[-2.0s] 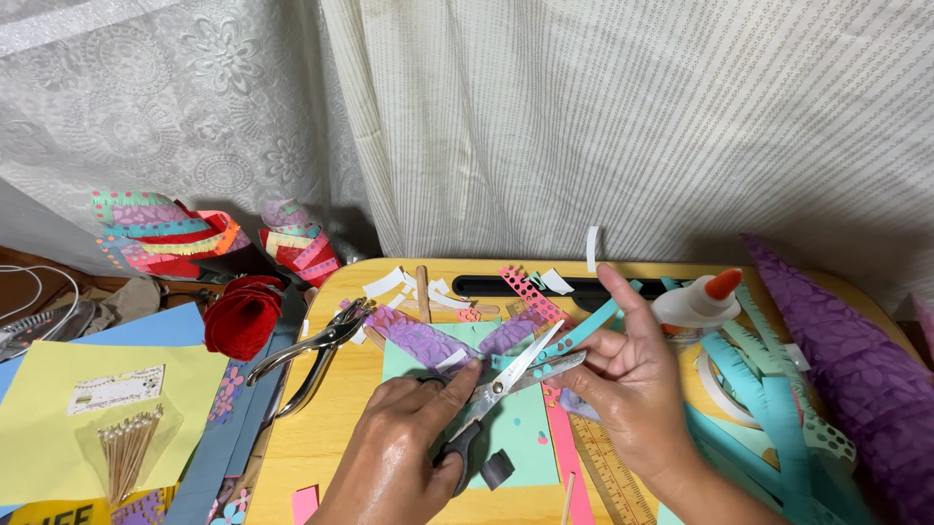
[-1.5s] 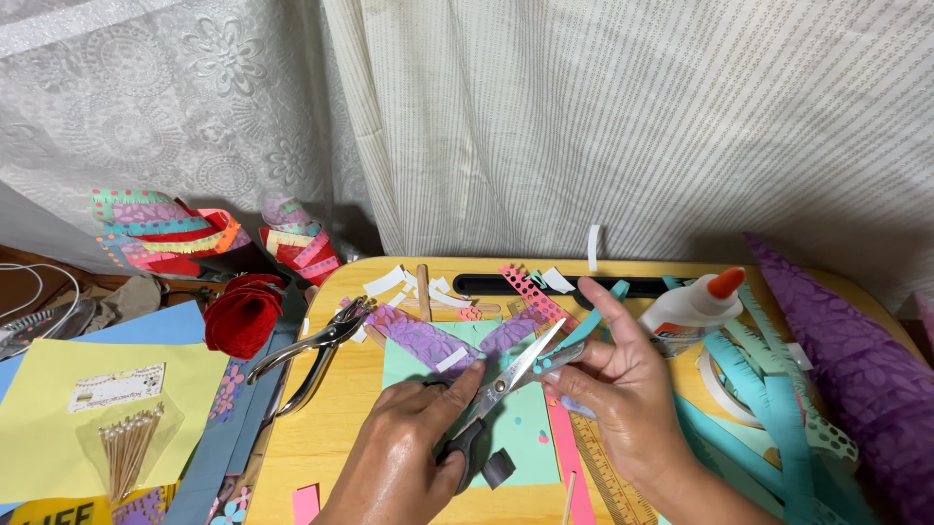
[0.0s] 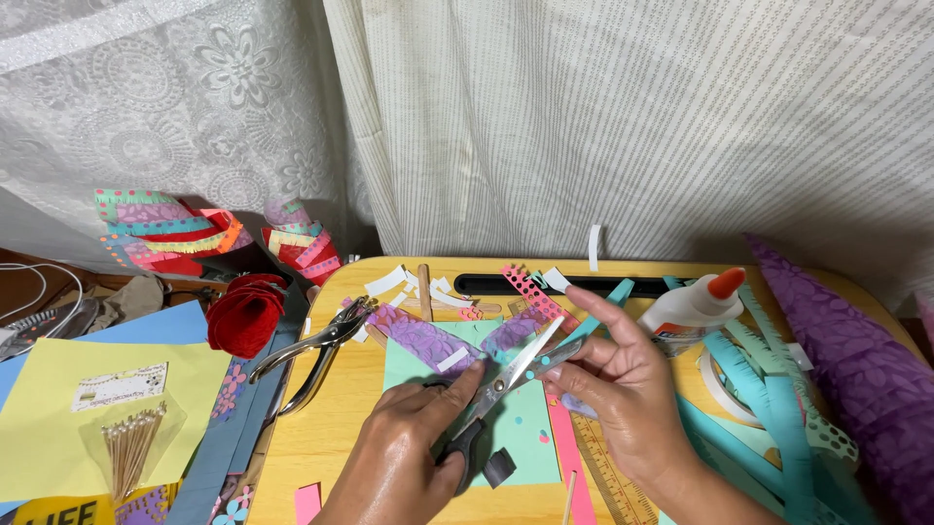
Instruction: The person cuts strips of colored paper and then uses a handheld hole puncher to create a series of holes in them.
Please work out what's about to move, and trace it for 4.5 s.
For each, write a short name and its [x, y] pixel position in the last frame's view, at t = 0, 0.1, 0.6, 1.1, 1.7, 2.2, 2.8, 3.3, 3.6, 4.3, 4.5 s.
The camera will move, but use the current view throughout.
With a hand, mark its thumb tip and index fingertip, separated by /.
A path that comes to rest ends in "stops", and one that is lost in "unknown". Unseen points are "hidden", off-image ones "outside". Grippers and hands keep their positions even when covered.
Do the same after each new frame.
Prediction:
left hand: [451, 460]/[479, 363] [453, 464]/[475, 361] [450, 456]/[472, 359] [448, 453]/[474, 359] [453, 462]/[476, 361] [451, 461]/[474, 360] [448, 451]/[471, 359] [448, 451]/[470, 357] [447, 447]/[472, 356] [439, 444]/[470, 357] [439, 443]/[470, 357]
right hand: [549, 368]/[567, 292] [556, 366]/[564, 301] [559, 367]/[558, 325] [549, 370]/[554, 311] [558, 365]/[560, 327] [562, 360]/[558, 329] [552, 366]/[558, 312] [550, 369]/[551, 312] stops

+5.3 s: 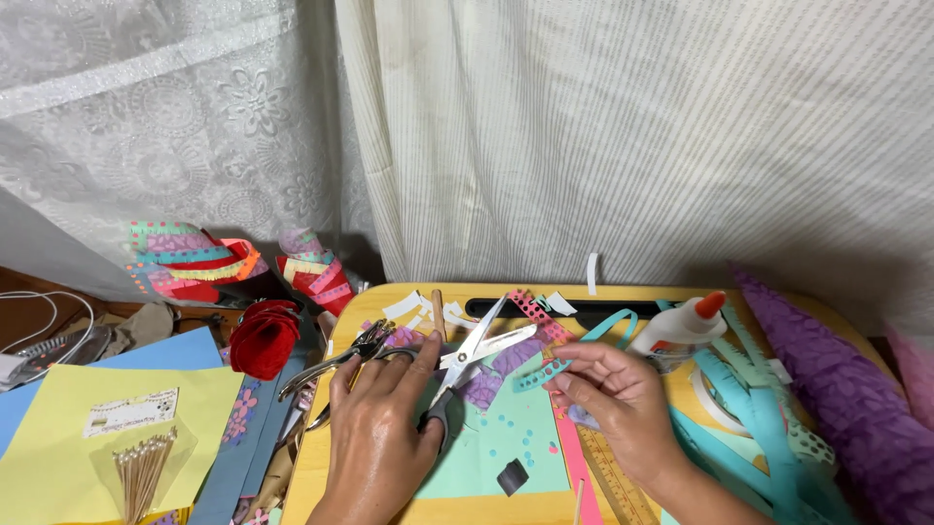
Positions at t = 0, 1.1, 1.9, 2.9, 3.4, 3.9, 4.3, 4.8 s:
black-handled scissors: [458, 362] [434, 357] [394, 345] [398, 382] [416, 360] [406, 388] stops
metal hole puncher: [347, 360] [347, 360] [347, 360] [347, 360] [347, 360] [376, 338] [374, 339] [366, 343]
teal paper strip with punched holes: [560, 363] [563, 370] [601, 407] [594, 403] [591, 403] [629, 415] [654, 399] [612, 411]
left hand: [428, 420]/[436, 338] [406, 410]/[409, 341] [361, 396]/[361, 345] [366, 428]/[372, 416] [405, 411]/[407, 408] [388, 374]/[393, 365] [362, 363]/[369, 348] [368, 372]/[347, 348]
right hand: [561, 380]/[554, 357] [550, 394]/[565, 380] [594, 453]/[583, 370] [588, 453]/[585, 419] [587, 448]/[582, 431] [636, 432]/[618, 397] [665, 418]/[649, 377] [620, 444]/[607, 399]

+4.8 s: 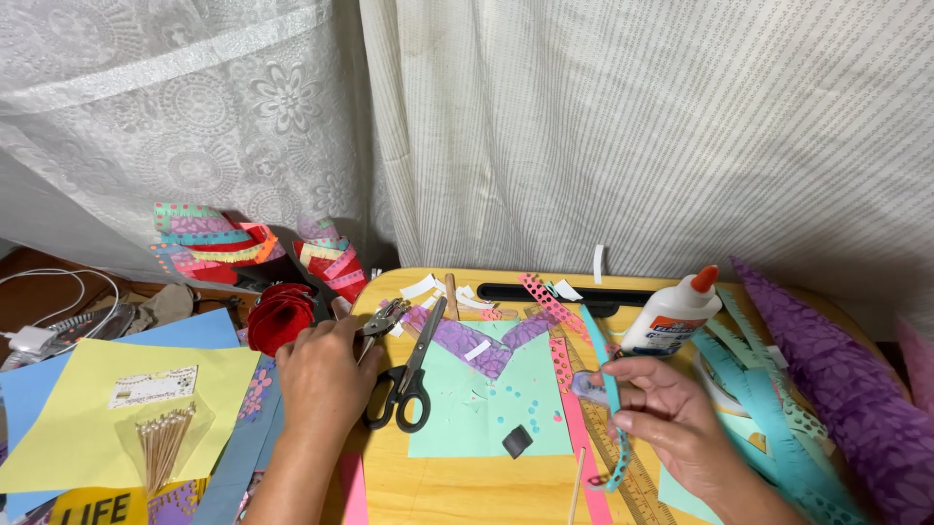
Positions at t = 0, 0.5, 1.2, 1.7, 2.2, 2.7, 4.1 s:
metal hole puncher: [376, 324] [374, 329] [432, 362] [486, 378] [498, 384] [503, 385] [504, 389]
teal paper strip with punched holes: [610, 386] [579, 399] [552, 384] [553, 361] [548, 365] stops
left hand: [378, 351]/[358, 329] [374, 350]/[348, 324] [436, 337]/[461, 343] [484, 413]/[506, 391] [485, 424]/[505, 418] [499, 425]/[501, 434] [510, 429]/[489, 439]
right hand: [617, 417]/[605, 375] [585, 418]/[567, 392] [546, 408]/[533, 380] [549, 386]/[538, 335] [552, 396]/[536, 336] [547, 401]/[529, 342] [547, 401]/[526, 348]

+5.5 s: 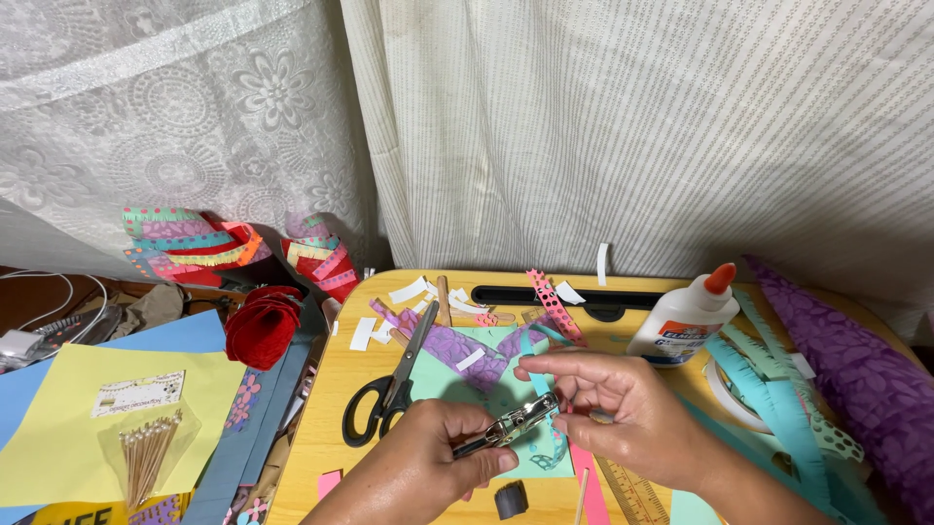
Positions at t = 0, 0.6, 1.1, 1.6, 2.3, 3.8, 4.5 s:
metal hole puncher: [506, 426] [502, 428] [509, 426] [501, 405] stops
teal paper strip with punched holes: [541, 385] [545, 379] [547, 379] [532, 369] [542, 368] [543, 373] [533, 365]
left hand: [517, 458]/[479, 476] [516, 450]/[504, 445] [522, 447]/[485, 460] [510, 432]/[487, 446] [511, 434]/[495, 447] [507, 439]/[512, 428] [508, 433]/[486, 439]
right hand: [560, 423]/[520, 369] [542, 398]/[547, 424] [544, 395]/[545, 419] [544, 398]/[525, 409] [551, 399]/[553, 410] [551, 412]/[544, 416] [562, 407]/[593, 421]

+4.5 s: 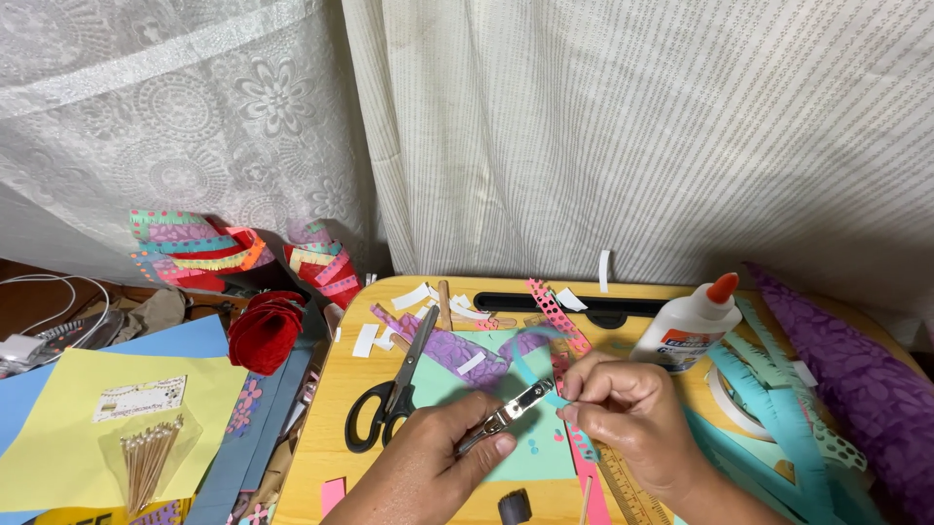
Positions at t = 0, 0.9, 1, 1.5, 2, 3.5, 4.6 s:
metal hole puncher: [505, 416] [503, 411] [504, 411] [504, 413] [503, 416] [511, 436] [507, 422]
left hand: [511, 441]/[488, 447] [508, 437]/[502, 439] [509, 439]/[496, 444] [509, 439]/[499, 447] [511, 444]/[486, 452] [527, 459]/[486, 466] [515, 449]/[492, 461]
right hand: [564, 415]/[595, 429] [554, 401]/[561, 370] [552, 405]/[556, 368] [549, 406]/[556, 362] [546, 410]/[550, 365] [549, 401]/[546, 432] [553, 405]/[556, 432]

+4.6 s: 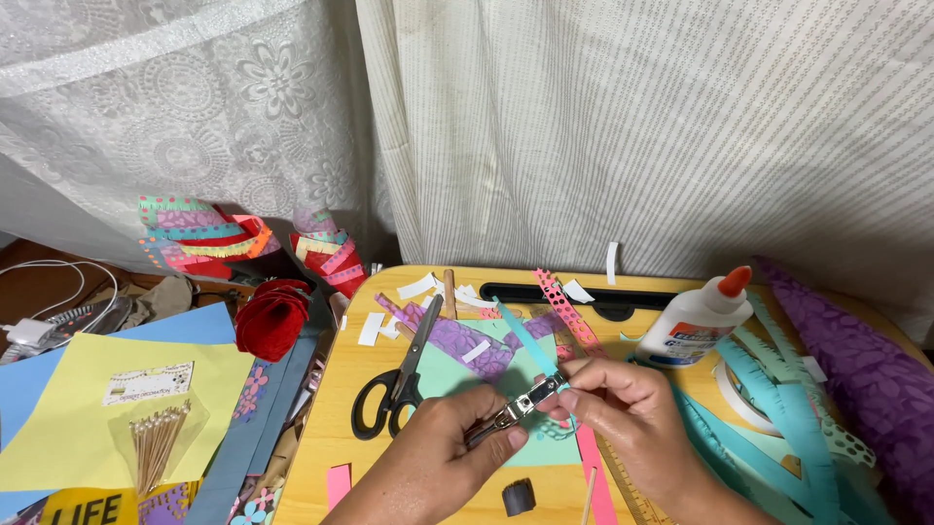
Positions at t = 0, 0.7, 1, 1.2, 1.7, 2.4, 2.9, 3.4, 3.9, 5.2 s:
right hand: [561, 394]/[564, 420] [551, 419]/[548, 428] [563, 402]/[561, 413] [559, 405]/[556, 408] [559, 408]/[553, 409] [579, 393]/[578, 415] [559, 391]/[548, 406] [558, 391]/[547, 412] [556, 400]/[561, 398] [561, 412]/[565, 415]

